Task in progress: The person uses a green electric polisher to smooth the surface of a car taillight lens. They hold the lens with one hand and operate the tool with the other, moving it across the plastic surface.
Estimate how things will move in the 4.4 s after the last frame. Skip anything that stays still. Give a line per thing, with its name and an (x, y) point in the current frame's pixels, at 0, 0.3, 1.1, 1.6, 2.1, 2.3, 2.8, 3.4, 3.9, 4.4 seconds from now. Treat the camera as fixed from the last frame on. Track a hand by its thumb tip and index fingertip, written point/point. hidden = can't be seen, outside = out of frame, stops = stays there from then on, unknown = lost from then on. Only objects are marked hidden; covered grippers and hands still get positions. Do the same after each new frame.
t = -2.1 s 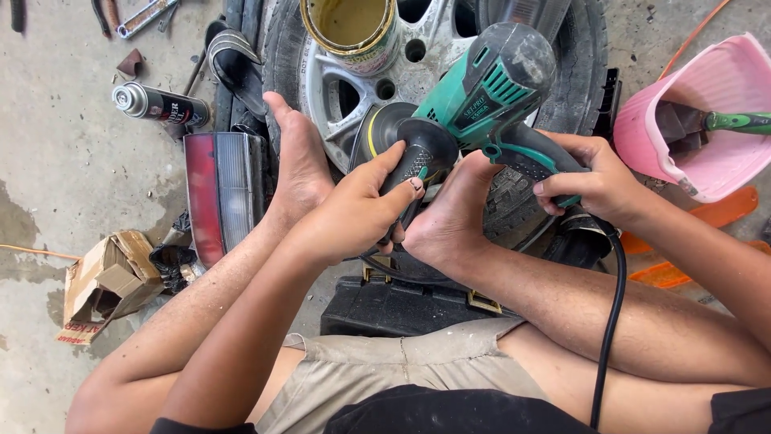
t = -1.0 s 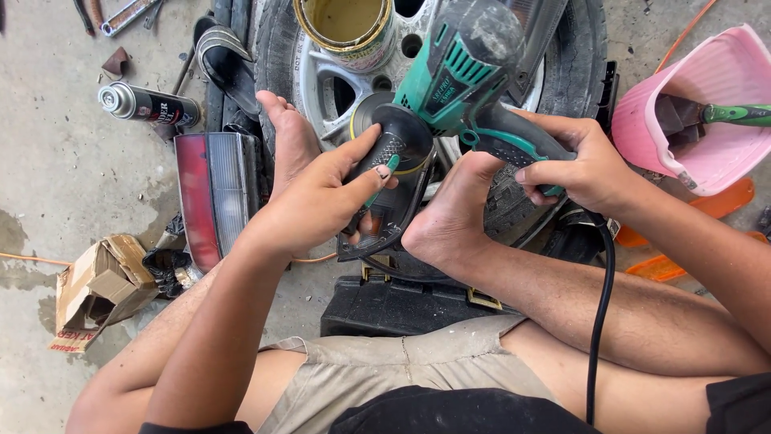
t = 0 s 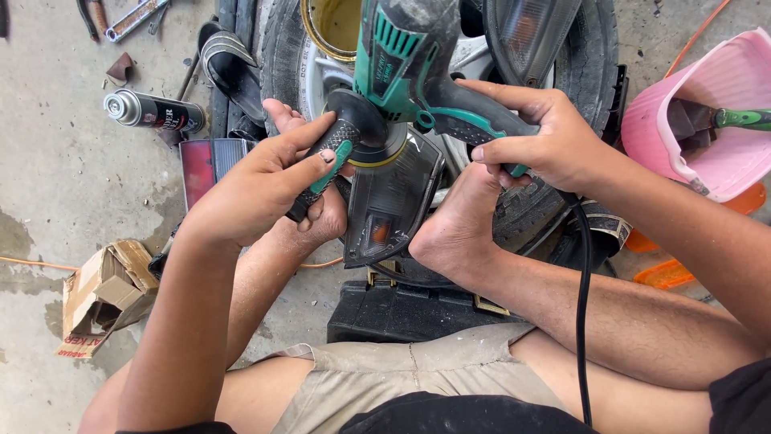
green electric polisher: (404, 72) (382, 65) (414, 74) (480, 106) (466, 147) (461, 143) (407, 113) (387, 92) (472, 104) (493, 116)
left hand: (329, 156)/(341, 114) (312, 142)/(333, 110) (349, 147)/(372, 115) (412, 184)/(407, 140) (368, 146)/(376, 123) (407, 249)/(397, 176) (349, 213)/(347, 148) (330, 191)/(328, 131) (399, 190)/(392, 133) (419, 196)/(415, 136)
right hand: (477, 154)/(452, 86) (463, 131)/(428, 71) (499, 149)/(470, 82) (542, 196)/(526, 130) (537, 227)/(520, 167) (535, 225)/(522, 161) (478, 198)/(464, 125) (459, 172)/(443, 103) (528, 195)/(518, 127) (539, 205)/(534, 139)

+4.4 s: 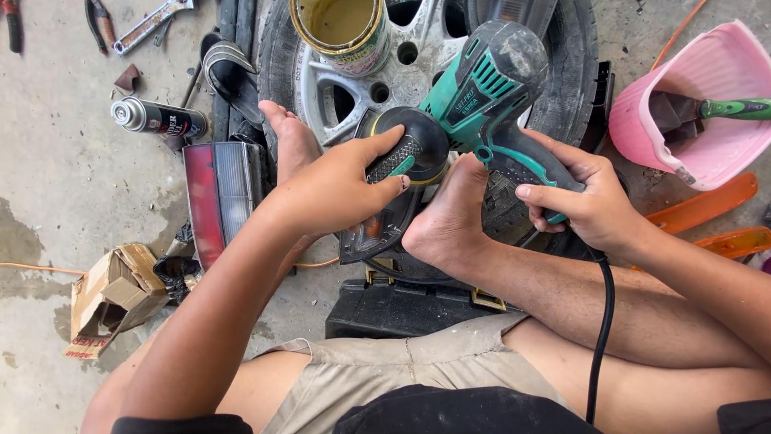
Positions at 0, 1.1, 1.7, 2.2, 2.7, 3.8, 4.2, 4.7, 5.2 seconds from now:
green electric polisher: (473, 106) (466, 120) (470, 119) (435, 187) (412, 238) (463, 141) (468, 111) (448, 131) (415, 189)
left hand: (404, 183)/(401, 129) (408, 201)/(401, 144) (410, 206)/(405, 146) (401, 273)/(384, 219) (399, 302)/(375, 263) (412, 233)/(411, 177) (410, 197)/(409, 144) (398, 228)/(395, 170) (384, 269)/(372, 221)
right hand: (520, 191)/(515, 128) (524, 203)/(517, 140) (528, 197)/(516, 137) (510, 242)/(495, 184) (495, 269)/(467, 227) (526, 216)/(517, 159) (524, 189)/(513, 130) (516, 205)/(502, 143) (494, 246)/(473, 192)

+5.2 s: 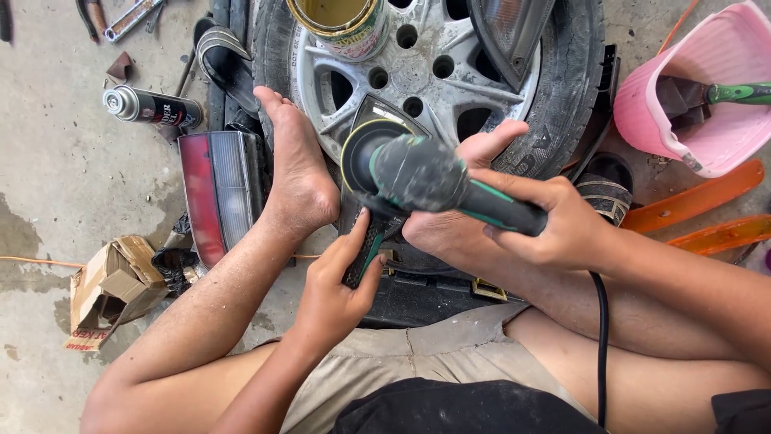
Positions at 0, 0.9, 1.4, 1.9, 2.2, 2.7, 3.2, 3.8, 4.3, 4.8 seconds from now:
green electric polisher: (412, 172) (420, 145) (445, 108) (396, 177) (377, 215) (377, 224) (400, 163) (438, 75) (453, 50) (443, 52)
left hand: (380, 255)/(367, 206) (375, 237)/(367, 183) (383, 195)/(385, 140) (363, 249)/(352, 210) (365, 276)/(351, 251) (364, 288)/(349, 263) (360, 252)/(353, 214) (377, 165)/(380, 120) (389, 112)/(393, 77) (378, 126)/(385, 91)
right hand: (493, 231)/(471, 175) (493, 216)/(479, 155) (506, 191)/(493, 136) (483, 231)/(461, 179) (469, 256)/(440, 209) (463, 267)/(438, 217) (476, 226)/(464, 167) (510, 133)/(491, 95) (520, 90)/(501, 96) (516, 102)/(494, 75)

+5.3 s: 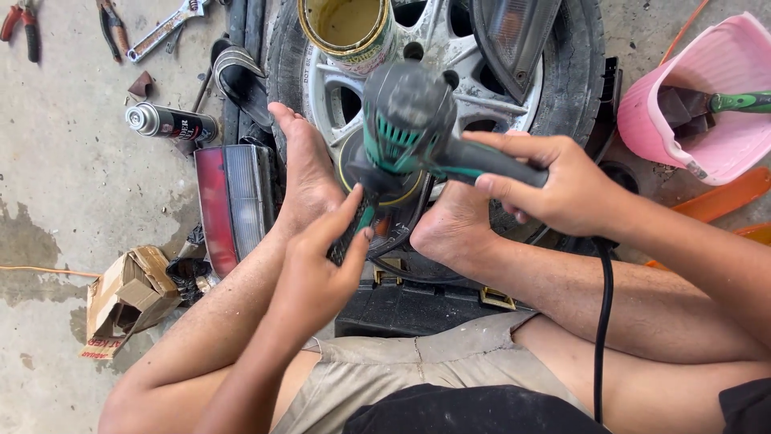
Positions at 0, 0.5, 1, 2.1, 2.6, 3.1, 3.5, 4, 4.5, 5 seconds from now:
green electric polisher: (404, 135) (384, 221) (391, 185) (454, 61) (435, 61) (412, 67) (452, 84) (461, 89) (426, 70) (396, 59)
left hand: (368, 234)/(359, 186) (374, 289)/(362, 265) (364, 265)/(357, 230) (389, 120)/(398, 97) (369, 133)/(375, 103) (348, 152)/(348, 121) (393, 175)/(393, 140) (397, 179)/(399, 145) (368, 165)/(370, 129) (336, 151)/(339, 119)
right hand: (483, 186)/(462, 138) (464, 265)/(447, 214) (474, 233)/(457, 184) (523, 96)/(506, 74) (505, 98)/(490, 74) (483, 108)/(466, 78) (529, 135)/(512, 103) (533, 142)/(518, 109) (504, 114)/(488, 86) (472, 96)/(455, 69)

